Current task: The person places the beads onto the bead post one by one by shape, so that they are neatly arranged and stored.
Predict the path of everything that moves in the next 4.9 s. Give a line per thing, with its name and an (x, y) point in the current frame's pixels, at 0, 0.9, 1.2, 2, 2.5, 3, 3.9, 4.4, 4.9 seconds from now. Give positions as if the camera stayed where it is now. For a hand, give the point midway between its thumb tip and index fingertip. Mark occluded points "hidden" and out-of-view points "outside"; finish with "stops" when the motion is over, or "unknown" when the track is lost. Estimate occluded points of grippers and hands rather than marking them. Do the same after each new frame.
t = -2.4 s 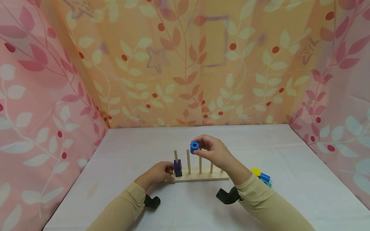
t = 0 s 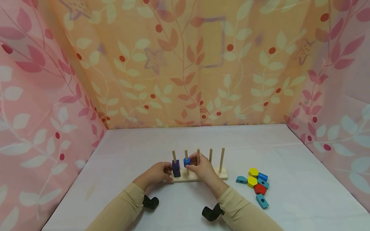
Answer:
blue cylindrical bead: (187, 162) (187, 168) (187, 171) stops
blue cylindrical bead: (262, 176) (262, 176) (262, 176) (262, 176) (262, 176) (262, 176) (261, 174) (262, 170) (254, 157)
right hand: (186, 164) (187, 168) (188, 169) (199, 167) (230, 164) (256, 169) (261, 177) (261, 172) (252, 159)

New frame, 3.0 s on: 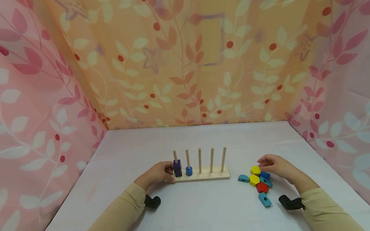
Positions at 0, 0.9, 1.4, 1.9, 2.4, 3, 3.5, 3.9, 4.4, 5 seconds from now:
blue cylindrical bead: (265, 175) (263, 173) (264, 168) (256, 156) (237, 146) (212, 141) (191, 145) (188, 146) (187, 147) (187, 153)
right hand: (259, 167) (263, 176) (263, 171) (254, 157) (236, 147) (210, 142) (190, 145) (185, 146) (185, 147) (188, 149)

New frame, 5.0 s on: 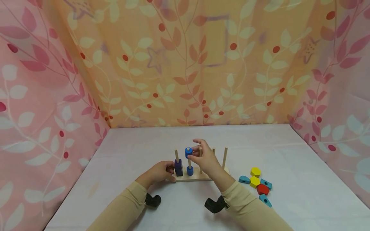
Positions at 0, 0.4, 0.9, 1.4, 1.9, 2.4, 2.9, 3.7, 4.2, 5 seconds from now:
blue cylindrical bead: (188, 152) (189, 158) (189, 165) stops
right hand: (189, 149) (189, 158) (190, 165) (190, 167) (191, 166) (196, 165) (202, 167) (253, 166) (268, 178) (267, 186)

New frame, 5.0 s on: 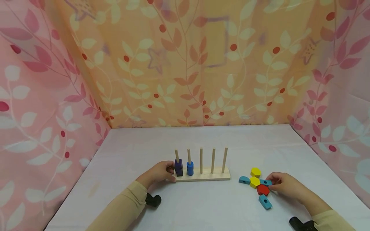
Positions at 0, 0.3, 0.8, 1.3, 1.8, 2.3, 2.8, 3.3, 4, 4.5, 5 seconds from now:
teal half-round bead: (266, 182) (267, 180) (258, 156) (230, 142) (209, 141) (202, 143) (201, 147) (201, 152) (201, 164) (201, 168) (201, 170)
right hand: (267, 187) (268, 181) (260, 156) (231, 142) (210, 142) (203, 144) (202, 148) (203, 151) (203, 166) (203, 169) (204, 169)

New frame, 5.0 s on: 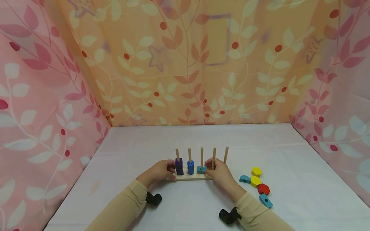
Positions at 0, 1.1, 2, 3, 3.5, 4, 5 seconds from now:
teal half-round bead: (245, 179) (245, 179) (244, 181) (240, 177) (240, 163) (235, 139) (202, 145)
right hand: (205, 169) (239, 171) (243, 182) (241, 180) (241, 167) (235, 141) (203, 146)

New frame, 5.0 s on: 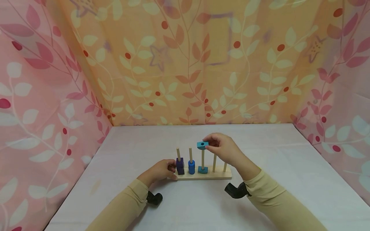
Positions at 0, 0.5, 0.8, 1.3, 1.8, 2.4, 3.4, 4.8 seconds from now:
teal half-round bead: (203, 145) (203, 151) (203, 157) (203, 166) stops
teal half-round bead: (267, 200) (267, 200) (267, 200) (267, 200) (267, 200) hidden (267, 201) (249, 160)
right hand: (203, 146) (206, 147) (205, 156) (205, 167) (206, 168) (224, 169) (272, 203) (252, 162)

